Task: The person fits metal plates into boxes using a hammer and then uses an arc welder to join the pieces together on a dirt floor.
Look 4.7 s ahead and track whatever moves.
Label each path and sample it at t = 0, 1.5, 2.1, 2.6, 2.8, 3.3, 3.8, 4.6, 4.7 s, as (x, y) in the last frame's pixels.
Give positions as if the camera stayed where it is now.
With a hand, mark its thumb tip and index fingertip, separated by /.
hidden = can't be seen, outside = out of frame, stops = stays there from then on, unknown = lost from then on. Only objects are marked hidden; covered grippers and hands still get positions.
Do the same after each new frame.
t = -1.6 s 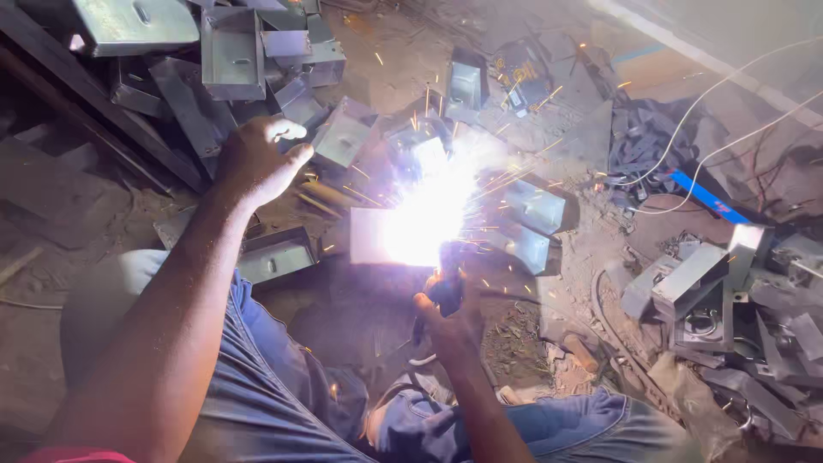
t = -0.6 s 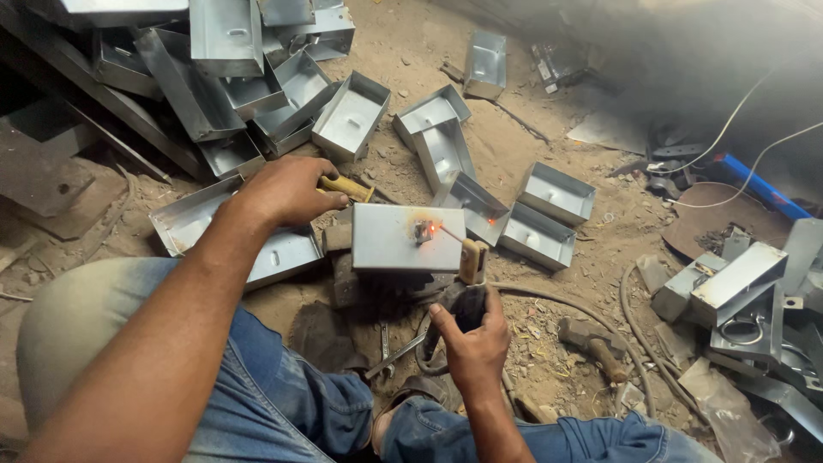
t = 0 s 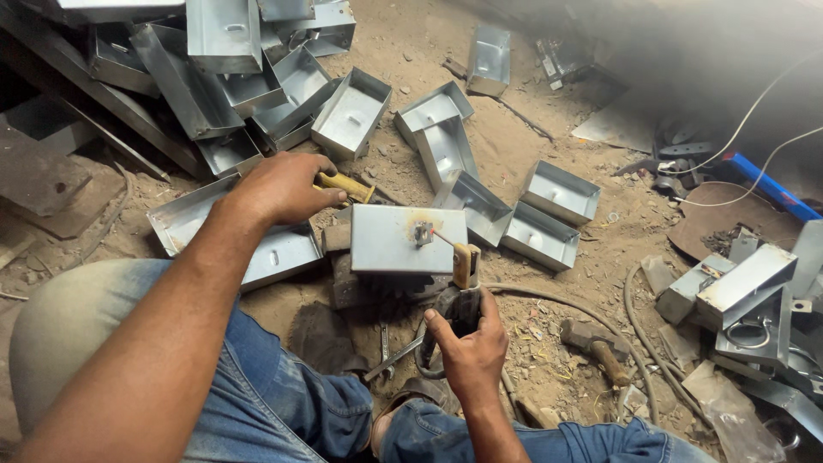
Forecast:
welding electrode holder with black grip: (464, 293) (480, 294) (475, 296) (458, 293) (438, 286) (473, 291) (506, 260) (521, 272) (520, 273)
left hand: (343, 201)/(329, 176) (338, 195)/(324, 177) (333, 198)/(318, 178) (273, 208)/(251, 176) (244, 209)/(226, 192) (200, 209)/(212, 193) (226, 236)/(222, 230) (219, 216)/(223, 209) (218, 202)/(210, 206)
right hand: (429, 311)/(458, 289) (442, 309)/(465, 295) (437, 312)/(460, 301) (419, 304)/(439, 300) (401, 301)/(423, 295) (447, 309)/(458, 290) (481, 284)/(496, 265) (501, 281)/(519, 253) (501, 280)/(519, 252)

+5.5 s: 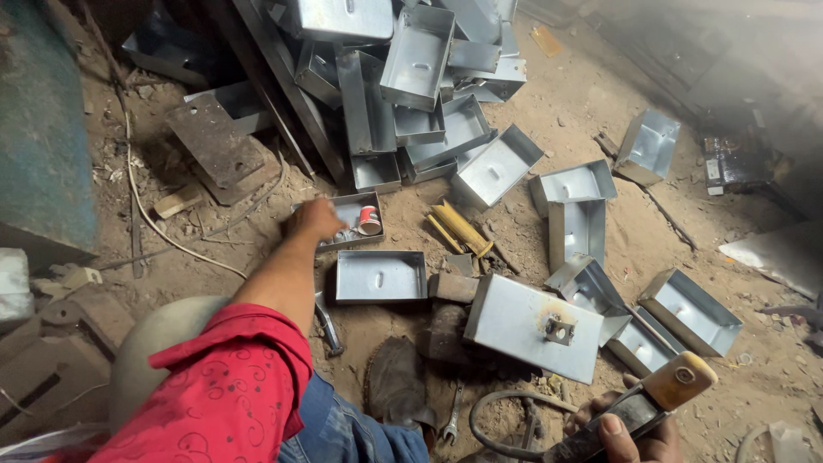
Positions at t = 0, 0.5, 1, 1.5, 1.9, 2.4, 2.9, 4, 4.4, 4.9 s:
welding electrode holder with black grip: (637, 412) (640, 413) (638, 408) (658, 450) (607, 439) (563, 427) (534, 405) (515, 397) stops
small metal tab with a hole: hidden hidden (408, 198) (489, 325) (482, 325) (483, 323) (484, 326) (480, 335) stops
left hand: (343, 227)/(334, 220) (334, 235)/(334, 225) (406, 199)/(402, 185) (474, 315)/(474, 321) (477, 336)/(473, 332) (476, 333)/(475, 330) (477, 338)/(476, 337) (470, 343)/(470, 354) stops
right hand: (609, 412)/(634, 384) (613, 417)/(634, 388) (606, 411)/(624, 385) (623, 455)/(639, 440) (568, 443)/(582, 432) (524, 429)/(546, 422) (499, 411)/(525, 400) (481, 405)/(512, 391) stops

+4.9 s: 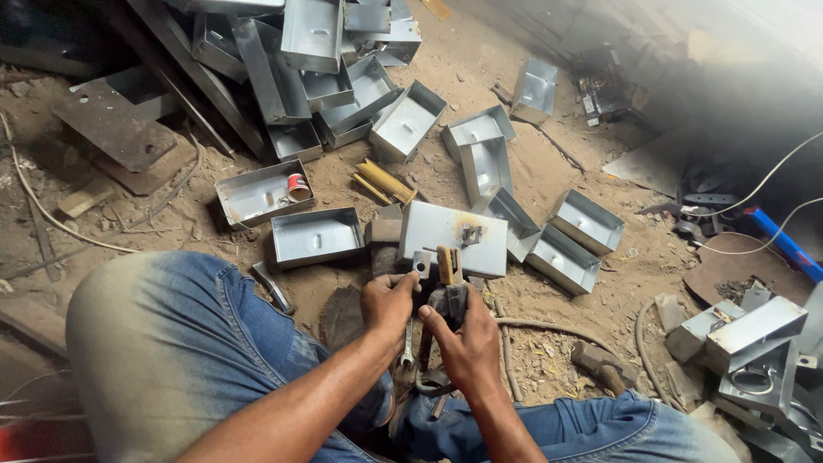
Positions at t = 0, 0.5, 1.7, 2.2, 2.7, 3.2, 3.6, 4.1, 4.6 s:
welding electrode holder with black grip: (450, 296) (454, 293) (451, 291) (467, 287) (465, 288) (463, 296) stops
left hand: (414, 274)/(417, 285) (414, 273)/(415, 284) (419, 276)/(420, 288) (418, 270)/(419, 282) (417, 270)/(418, 280) (420, 275)/(421, 286) (462, 316)/(439, 324) (460, 325)/(445, 324) (461, 326)/(442, 329)
right hand: (424, 308)/(447, 295) (428, 307)/(452, 294) (422, 304)/(445, 290) (438, 301)/(457, 290) (436, 300)/(458, 288) (437, 308)/(456, 298) (442, 304)/(463, 291) (437, 305)/(454, 299) (438, 306)/(452, 298)

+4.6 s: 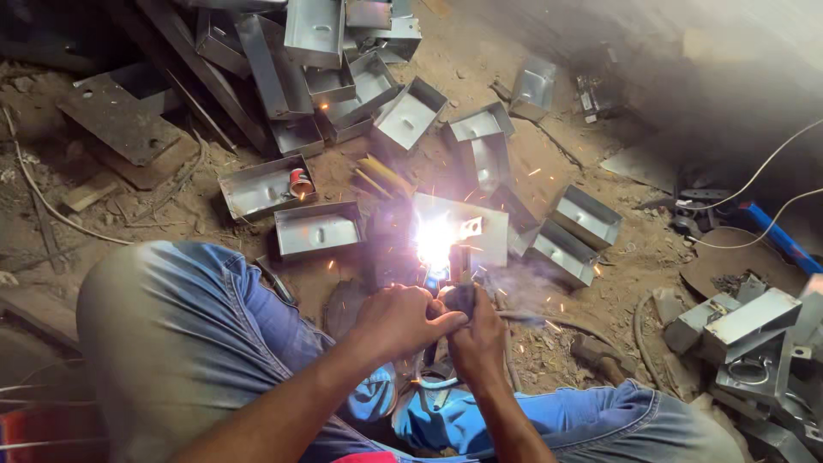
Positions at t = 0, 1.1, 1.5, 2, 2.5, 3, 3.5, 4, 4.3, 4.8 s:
welding electrode holder with black grip: (458, 292) (434, 306) (429, 307) (429, 308) (430, 309) (476, 293) (479, 292) (432, 303) stops
left hand: (460, 322)/(441, 325) (402, 305)/(374, 315) (367, 215)/(354, 222) (361, 219)/(351, 215) (362, 217)/(343, 224) (368, 214)/(356, 220) (368, 211)/(356, 218) (370, 212)/(358, 218) (372, 215)/(358, 222) (368, 219)/(354, 224)
right hand: (438, 303)/(452, 295) (415, 334)/(445, 295) (411, 334)/(445, 294) (411, 332)/(433, 302) (409, 331)/(449, 292) (444, 306)/(465, 298) (447, 305)/(465, 298) (416, 330)/(447, 293) (415, 332)/(446, 293) (416, 332)/(443, 299)

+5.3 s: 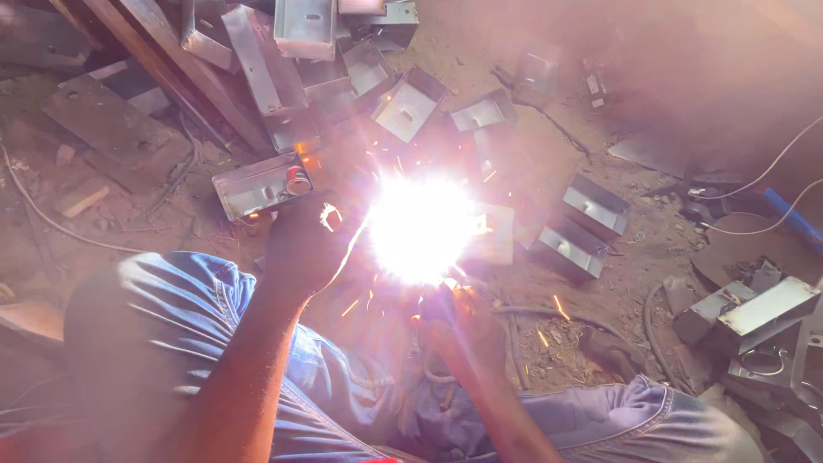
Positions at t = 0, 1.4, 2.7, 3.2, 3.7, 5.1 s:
welding electrode holder with black grip: (435, 298) (432, 298) (425, 304) (421, 308) (426, 305) hidden
left hand: (364, 210)/(351, 204) (367, 210)/(355, 220) (369, 213)/(356, 221) (370, 215)/(358, 223) (369, 214)/(357, 224) (356, 232)/(337, 230)

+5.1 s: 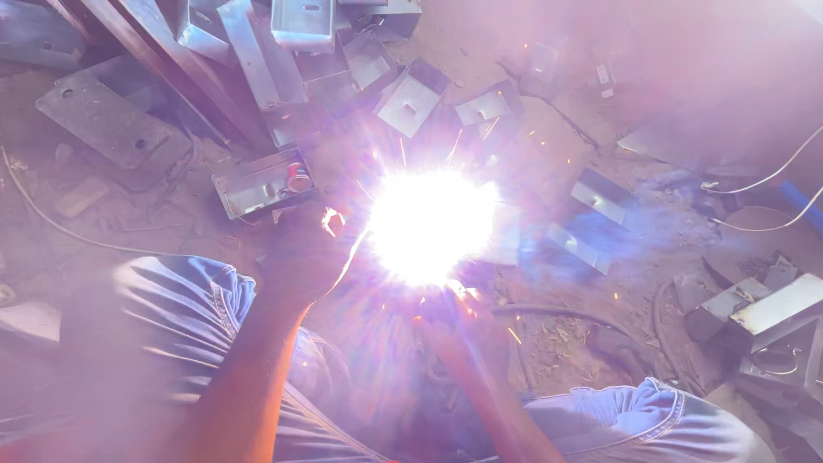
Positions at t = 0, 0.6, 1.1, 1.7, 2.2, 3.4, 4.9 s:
welding electrode holder with black grip: hidden (425, 303) (424, 304) (461, 286) (601, 227) (538, 276) (521, 250)
left hand: (358, 226)/(338, 224) (372, 211)/(359, 217) (373, 212)/(360, 219) (364, 216)/(355, 212) (448, 193)/(455, 182) (476, 203)/(476, 194) (474, 203)/(476, 191)
right hand: (420, 321)/(449, 283) (408, 331)/(434, 290) (406, 332)/(433, 289) (433, 305)/(452, 286) (587, 241)/(582, 238) (537, 264)/(527, 266) (497, 260)/(516, 249)

